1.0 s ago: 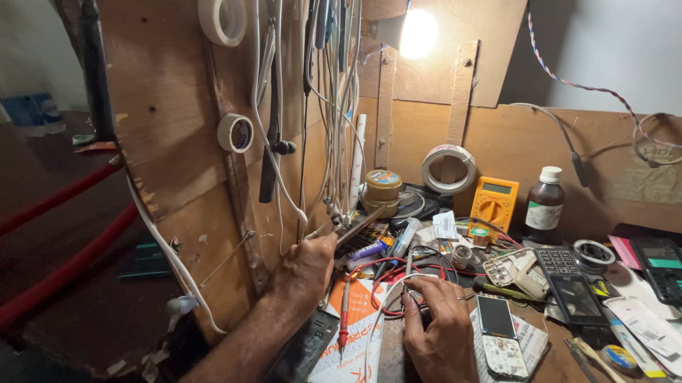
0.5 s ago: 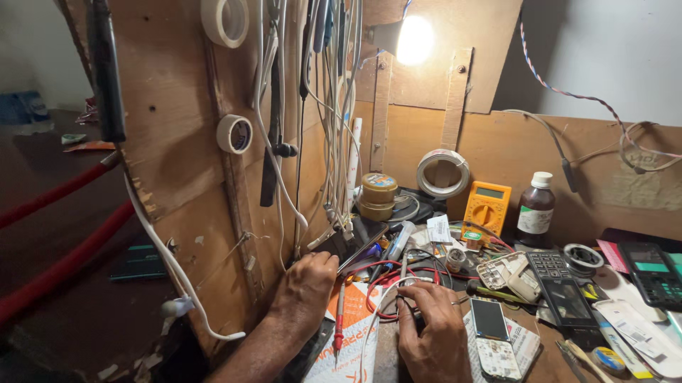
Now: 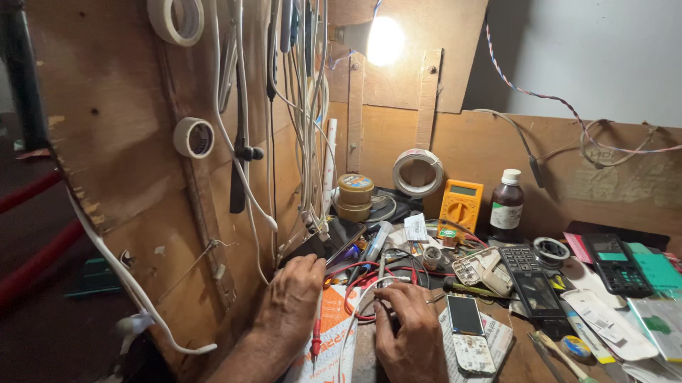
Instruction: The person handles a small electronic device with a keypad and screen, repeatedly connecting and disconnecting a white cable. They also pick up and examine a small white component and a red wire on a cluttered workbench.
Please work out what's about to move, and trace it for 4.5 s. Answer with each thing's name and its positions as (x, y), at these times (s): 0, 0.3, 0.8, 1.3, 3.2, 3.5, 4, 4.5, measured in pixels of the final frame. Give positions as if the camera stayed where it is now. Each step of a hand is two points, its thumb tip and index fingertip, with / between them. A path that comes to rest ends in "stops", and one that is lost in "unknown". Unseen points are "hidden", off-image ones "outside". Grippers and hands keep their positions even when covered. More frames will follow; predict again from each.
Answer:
small white tape roll: (194, 137) (194, 137) (194, 137) (194, 137) hidden hidden (209, 149) (317, 207)
white cable: (365, 292) (366, 292) (388, 276) (393, 276) (371, 292) (361, 287) (370, 296) (366, 293)
left hand: (310, 288)/(322, 261) (323, 289)/(334, 258) (363, 293)/(375, 265) (376, 303)/(380, 273) (181, 185)/(177, 114) (193, 198)/(186, 142) (204, 182)/(201, 162) (378, 290)/(384, 281)
right hand: (377, 306)/(379, 293) (378, 308)/(380, 293) (388, 297)/(389, 284) (393, 298)/(395, 284) (391, 306)/(392, 294) (393, 311)/(394, 301) (390, 314)/(391, 303) (418, 295)/(419, 282)

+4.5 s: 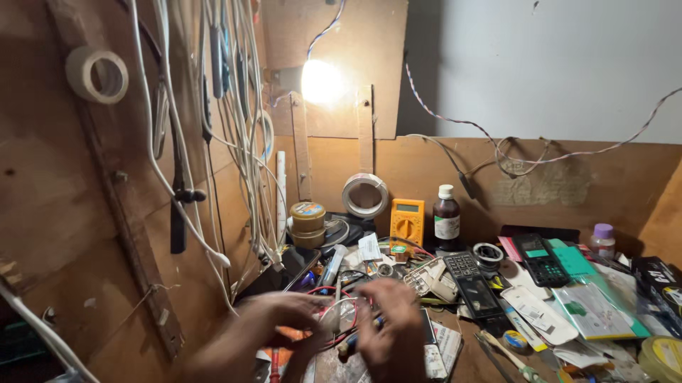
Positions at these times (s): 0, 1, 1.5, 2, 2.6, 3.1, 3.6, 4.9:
small white tape roll: (264, 230) (403, 284) (407, 283) (409, 284) (407, 284) (405, 288) (405, 291) (415, 297)
left hand: (324, 302)/(331, 293) (393, 282)/(400, 271) (404, 288)/(404, 279) (404, 289)/(407, 281) (406, 290)/(407, 286) (405, 296)/(405, 290) (408, 298)/(409, 292) (409, 304)/(409, 296)
right hand: (369, 303)/(369, 291) (415, 280)/(410, 274) (417, 282)/(416, 277) (421, 280)/(416, 272) (417, 285)/(415, 278) (416, 291)/(417, 285) (420, 286)/(426, 288) (429, 287)/(432, 287)

